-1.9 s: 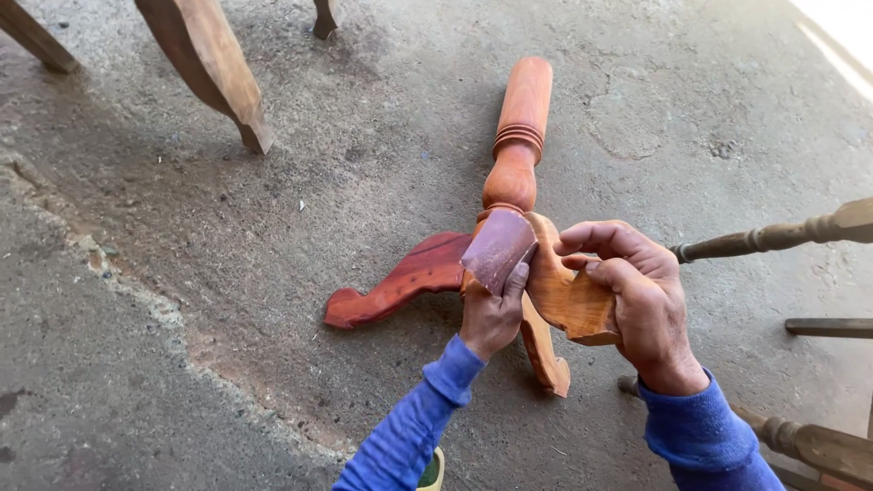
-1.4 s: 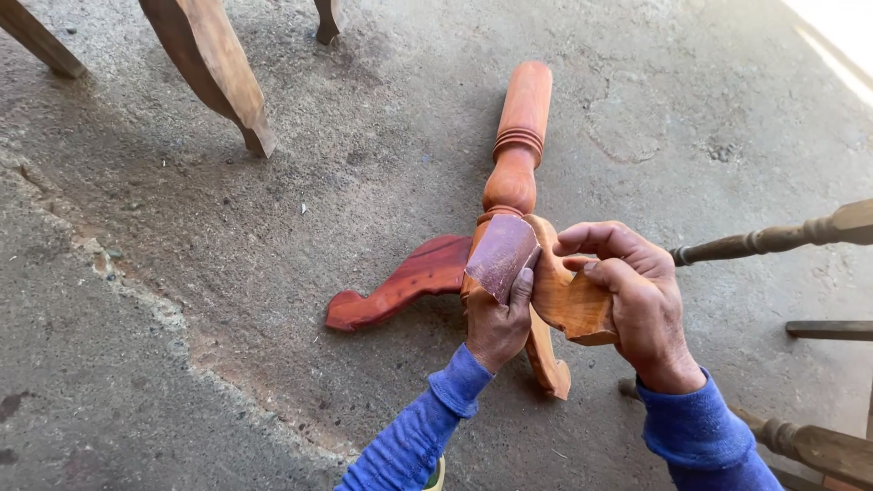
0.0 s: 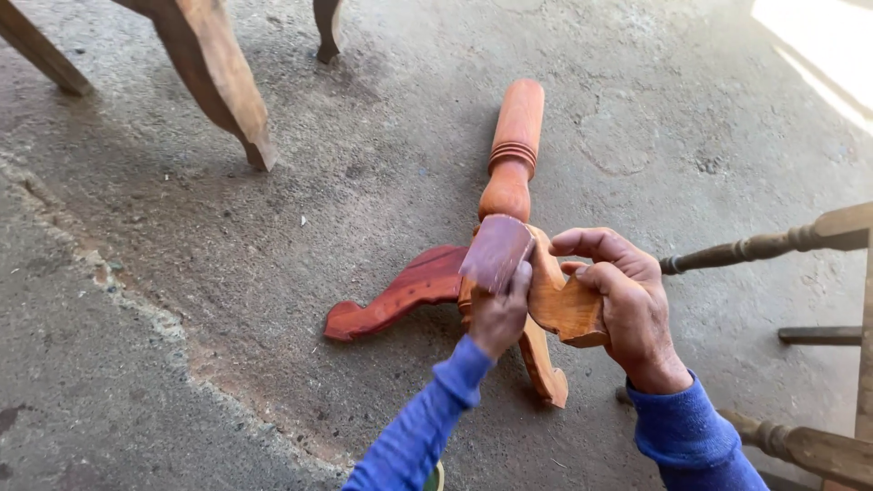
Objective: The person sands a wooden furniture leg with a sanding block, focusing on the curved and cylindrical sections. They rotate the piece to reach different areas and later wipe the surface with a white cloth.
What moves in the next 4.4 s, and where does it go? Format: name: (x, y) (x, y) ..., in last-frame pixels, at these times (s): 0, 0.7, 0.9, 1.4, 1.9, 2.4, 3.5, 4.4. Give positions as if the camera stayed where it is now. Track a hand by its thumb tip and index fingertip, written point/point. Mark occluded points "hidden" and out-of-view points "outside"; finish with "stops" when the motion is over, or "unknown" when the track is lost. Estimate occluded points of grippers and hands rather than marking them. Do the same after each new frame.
maroon sandpaper sheet: (495, 252) (495, 266) (504, 270) (506, 309) (513, 334) (507, 327) (510, 315) (502, 300)
left hand: (523, 265)/(527, 252) (522, 276)/(521, 260) (539, 279)/(545, 260) (544, 318)/(551, 287) (554, 345)/(557, 304) (545, 337)/(557, 298) (545, 324)/(542, 298) (536, 312)/(546, 292)

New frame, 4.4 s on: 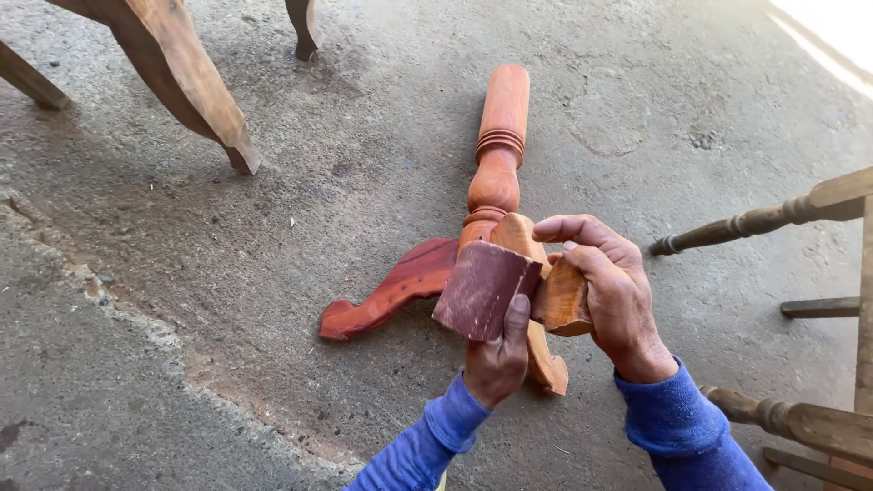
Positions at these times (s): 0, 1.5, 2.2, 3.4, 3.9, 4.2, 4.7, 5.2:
maroon sandpaper sheet: (486, 291) (461, 286) (460, 277) (523, 282) (525, 359) (535, 348) (531, 300) (518, 239)
left hand: (520, 301)/(530, 280) (494, 292)/(502, 293) (491, 283)/(498, 282) (548, 331)/(560, 302) (568, 348)/(571, 318) (582, 348)/(581, 317) (570, 311)/(575, 280) (559, 265)/(565, 244)
right hand: (573, 252)/(540, 234) (573, 255)/(541, 233) (571, 259)/(539, 245) (605, 222)/(565, 203) (614, 219)/(571, 199) (617, 219)/(572, 201) (634, 217)/(583, 194) (626, 226)/(603, 192)

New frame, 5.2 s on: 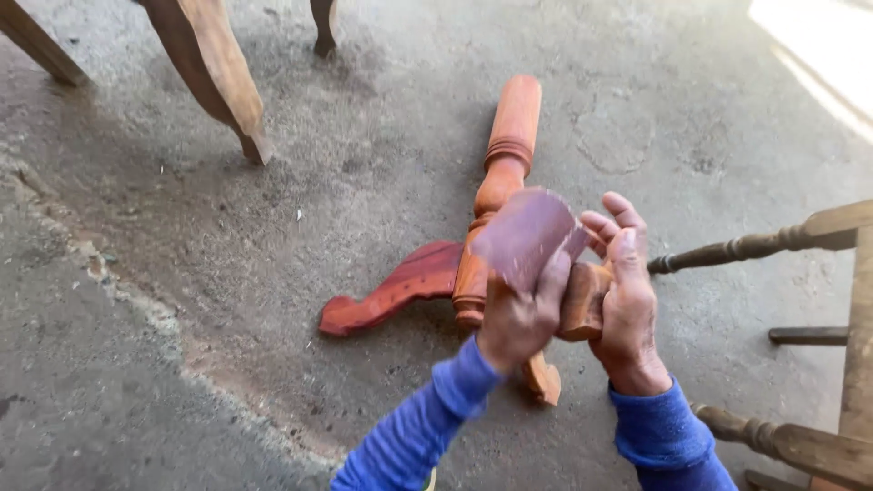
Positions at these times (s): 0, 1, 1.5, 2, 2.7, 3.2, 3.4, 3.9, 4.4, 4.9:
wooden three-legged pedestal base: (492, 235) (491, 226) (491, 231) (488, 230) (495, 227) (494, 231) (493, 232) (494, 232) (488, 227) (460, 215)
maroon sandpaper sheet: (527, 239) (481, 287) (465, 267) (464, 264) (469, 251) (466, 259) (462, 259) (467, 279) (466, 251) (470, 239)
left hand: (565, 267)/(572, 246) (510, 291)/(510, 267) (490, 274)/(494, 265) (487, 267)/(488, 261) (494, 260)/(496, 268) (491, 269)/(491, 261) (487, 266)/(486, 260) (486, 283)/(472, 262) (486, 264)/(472, 245) (484, 252)/(473, 243)
right hand: (631, 233)/(609, 199) (570, 259)/(548, 215) (571, 259)/(545, 226) (538, 271)/(548, 246) (549, 270)/(546, 245) (550, 269)/(544, 248) (556, 266)/(550, 247) (564, 284)/(557, 256) (584, 279)/(574, 272) (581, 276)/(558, 249)

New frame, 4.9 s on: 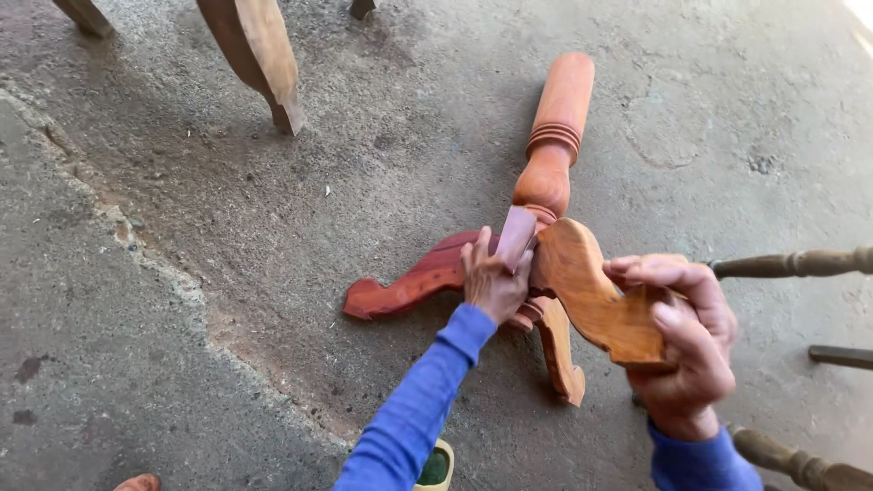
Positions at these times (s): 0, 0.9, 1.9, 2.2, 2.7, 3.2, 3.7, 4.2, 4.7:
wooden three-legged pedestal base: (531, 229) (536, 227) (514, 216) (510, 211) (510, 215) (517, 216) (513, 211) (521, 217) (527, 217)
maroon sandpaper sheet: (516, 239) (510, 213) (505, 212) (489, 254) (517, 225) (536, 201) (530, 224) (534, 207) (527, 236)
left hand: (530, 255)/(517, 243) (524, 234)/(519, 221) (517, 234)/(515, 232) (506, 258)/(508, 248) (534, 237)/(523, 219) (548, 218)/(534, 203) (552, 237)/(558, 235) (557, 217)/(560, 221) (554, 245)/(561, 226)
right hand: (673, 317)/(645, 282) (676, 329)/(645, 308) (659, 330)/(657, 309) (661, 325)/(663, 298) (653, 322)/(653, 303) (655, 326)/(655, 303) (652, 323)/(655, 300) (654, 323)/(657, 307) (655, 319)/(662, 305)

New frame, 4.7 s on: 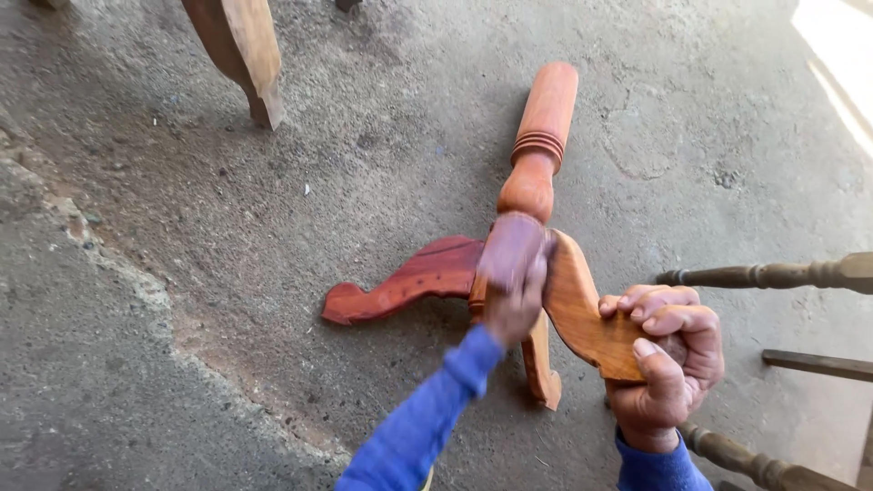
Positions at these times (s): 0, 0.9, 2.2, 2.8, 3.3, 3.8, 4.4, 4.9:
wooden three-legged pedestal base: (520, 237) (513, 246) (737, 332) (721, 319) (722, 320) (715, 327) (621, 279) (604, 256)
maroon sandpaper sheet: (513, 251) (512, 296) (737, 265) (719, 263) (720, 260) (696, 243) (404, 312) (449, 321)
left hand: (540, 261)/(547, 242) (543, 306)/(544, 285) (750, 302)/(727, 286) (729, 292)/(699, 273) (730, 288)/(703, 266) (728, 276)/(706, 259) (413, 315)/(406, 292) (476, 334)/(473, 317)
right hand: (646, 347)/(654, 333) (648, 353)/(654, 339) (541, 341)/(557, 319) (548, 263)/(546, 240) (624, 286)/(601, 282) (666, 404)/(684, 330) (625, 335)/(705, 299) (730, 358)/(743, 317)

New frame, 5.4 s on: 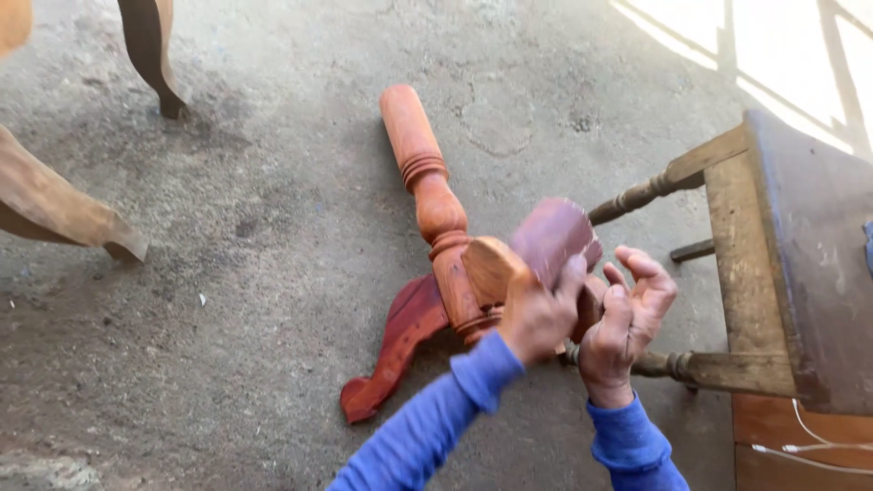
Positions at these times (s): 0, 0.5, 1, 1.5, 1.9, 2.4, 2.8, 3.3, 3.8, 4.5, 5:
wooden three-legged pedestal base: (453, 255) (457, 258) (443, 268) (448, 265) (448, 270) (446, 267) (444, 270) (445, 267) (438, 258) (439, 264) (438, 266)
maroon sandpaper sheet: (555, 240) (582, 293) (378, 385) (384, 372) (406, 328) (373, 372) (359, 403) (382, 388) (406, 351) (412, 330) (396, 331)
left hand: (581, 264)/(592, 252) (604, 297)/(604, 265) (386, 405)/(380, 378) (384, 397)/(398, 363) (413, 345)/(417, 314) (385, 385)/(379, 360) (372, 423)/(369, 389) (397, 404)/(394, 377) (412, 382)/(413, 348) (417, 349)/(412, 313) (412, 343)/(406, 328)
right hand: (618, 290)/(637, 258) (619, 281)/(615, 267) (594, 278)/(579, 280) (577, 293)/(582, 279) (577, 307)/(578, 284) (591, 314)/(580, 282) (587, 313)/(585, 292) stops

